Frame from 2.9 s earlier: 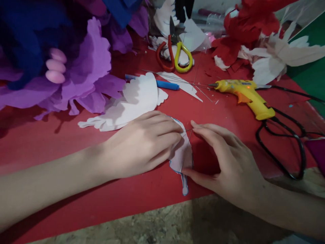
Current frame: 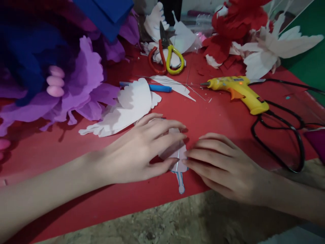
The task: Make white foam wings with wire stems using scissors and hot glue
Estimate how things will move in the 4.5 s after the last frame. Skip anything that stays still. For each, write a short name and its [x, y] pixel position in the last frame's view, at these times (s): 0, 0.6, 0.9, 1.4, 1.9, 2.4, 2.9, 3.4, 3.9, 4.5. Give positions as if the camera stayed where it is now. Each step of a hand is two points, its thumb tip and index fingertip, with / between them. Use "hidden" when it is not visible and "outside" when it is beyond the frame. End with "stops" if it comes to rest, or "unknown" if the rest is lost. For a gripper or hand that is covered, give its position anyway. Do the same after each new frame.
yellow hot glue gun: [240, 89] [240, 89] [240, 89] [240, 89] [239, 87] [252, 75] [234, 93] [256, 81] [256, 75] [285, 66]
left hand: [176, 153]/[187, 142] [182, 168]/[185, 131] [184, 169]/[186, 132] [186, 169]/[185, 132] [185, 169]/[185, 131] [185, 169]/[181, 137] [185, 172]/[182, 137] stops
right hand: [199, 170]/[184, 165] [199, 169]/[185, 165] [200, 171]/[188, 167] [221, 134]/[209, 129] [243, 100]/[244, 78] [245, 94]/[257, 64] [237, 109]/[238, 80] [237, 105]/[262, 68] [249, 95]/[268, 76] [280, 80]/[266, 75]

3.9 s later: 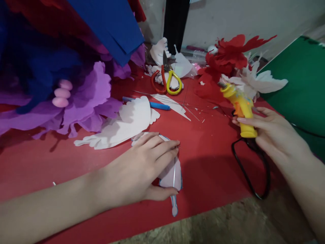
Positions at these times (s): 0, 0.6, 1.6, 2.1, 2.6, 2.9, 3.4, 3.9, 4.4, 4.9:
yellow hot glue gun: [241, 105] [262, 102] [256, 102] [228, 130] [217, 141] [218, 143] [219, 142] [216, 144] [217, 139] [220, 135]
left hand: [176, 191]/[177, 156] [177, 191]/[177, 156] [178, 191]/[177, 156] [177, 186]/[177, 154] [177, 184]/[175, 151] [177, 187]/[174, 152] stops
right hand: [235, 121]/[250, 107] [259, 111]/[248, 106] [246, 112]/[246, 113] [234, 133]/[224, 138] [207, 157]/[232, 154] [214, 154]/[237, 158] [218, 155]/[242, 161] [215, 156]/[237, 161] [213, 152]/[242, 159] [216, 146]/[241, 156]

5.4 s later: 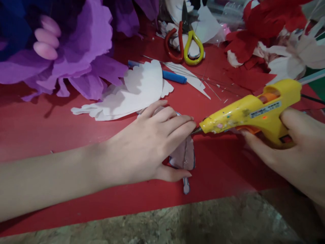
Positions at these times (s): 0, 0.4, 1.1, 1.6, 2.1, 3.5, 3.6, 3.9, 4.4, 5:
yellow hot glue gun: [261, 112] [263, 111] [266, 120] [259, 122] [258, 123] [252, 118] [254, 117] [253, 116] [260, 110] [260, 119]
left hand: [188, 172]/[190, 131] [189, 171]/[192, 131] [189, 169]/[189, 134] [189, 169]/[186, 137] [188, 163]/[188, 135] [187, 165]/[187, 135] [188, 165]/[187, 136] [188, 163]/[188, 136] [186, 164]/[189, 132] [186, 166]/[188, 136]
right hand: [244, 129]/[285, 143] [248, 127]/[289, 143] [231, 146]/[287, 144] [232, 145]/[290, 147] [230, 146]/[262, 136] [229, 142]/[281, 145] [227, 140]/[278, 144] [225, 138]/[278, 143] [225, 131]/[281, 137] [227, 144]/[286, 144]

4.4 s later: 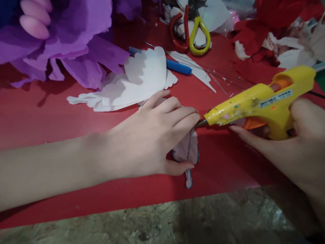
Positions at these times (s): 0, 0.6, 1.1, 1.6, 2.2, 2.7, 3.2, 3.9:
yellow hot glue gun: [272, 103] [271, 113] [275, 110] [275, 104] [288, 100] [286, 91] [302, 81] [287, 82]
white foam wing with blue outline: [186, 148] [186, 148] [186, 148] [186, 148] [186, 148] [186, 148] [179, 131] [177, 129]
left hand: [189, 159]/[193, 126] [190, 160]/[192, 130] [190, 160]/[192, 131] [189, 161]/[195, 128] [191, 160]/[197, 121] [197, 117]/[177, 123] [182, 198]/[191, 138] [181, 207]/[192, 143]
right hand: [232, 125]/[292, 132] [234, 138]/[298, 139] [234, 134]/[285, 138] [231, 127]/[292, 133] [252, 133]/[288, 125] [281, 120]/[264, 109] [284, 109]/[267, 109] [275, 106]/[257, 106]

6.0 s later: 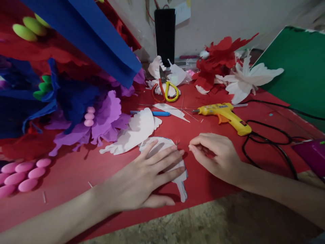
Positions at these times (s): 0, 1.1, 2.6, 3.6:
white foam wing with blue outline: [170, 157] [165, 163] [91, 202] [91, 202]
plain white foam wing: [135, 131] [135, 131] [130, 139] [143, 126]
left hand: [174, 206]/[183, 171] [165, 176]/[172, 176] outside [171, 195]/[171, 201]
right hand: [190, 146]/[192, 154] [164, 145]/[166, 143] [131, 125]/[129, 130] [157, 111]/[154, 108]

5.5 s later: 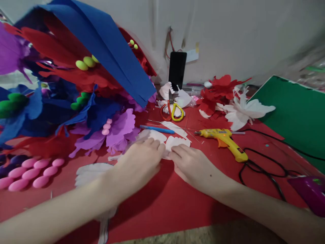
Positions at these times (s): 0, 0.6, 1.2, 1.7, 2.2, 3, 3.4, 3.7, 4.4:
scissors with red and yellow handles: [172, 110] [172, 110] [172, 110] [172, 110] [172, 110] [173, 111] [179, 98] [201, 95] [221, 172]
plain white foam wing: [170, 144] [170, 156] [175, 151] [178, 162] [178, 168] [173, 168] [174, 168] [173, 159] [147, 109]
left hand: [158, 161]/[159, 157] [169, 133]/[174, 151] [178, 148]/[166, 158] [181, 161]/[171, 173] [182, 160]/[175, 166] [180, 162]/[168, 171] [180, 163]/[170, 173] [176, 151]/[173, 159] [152, 109]/[155, 119]
right hand: [178, 161]/[171, 161] [183, 149]/[182, 154] [178, 139]/[178, 141] [178, 138]/[179, 148] [176, 144]/[178, 151] [160, 104]/[163, 103] [168, 91]/[169, 95] [183, 91]/[188, 93] [227, 198]/[192, 180]

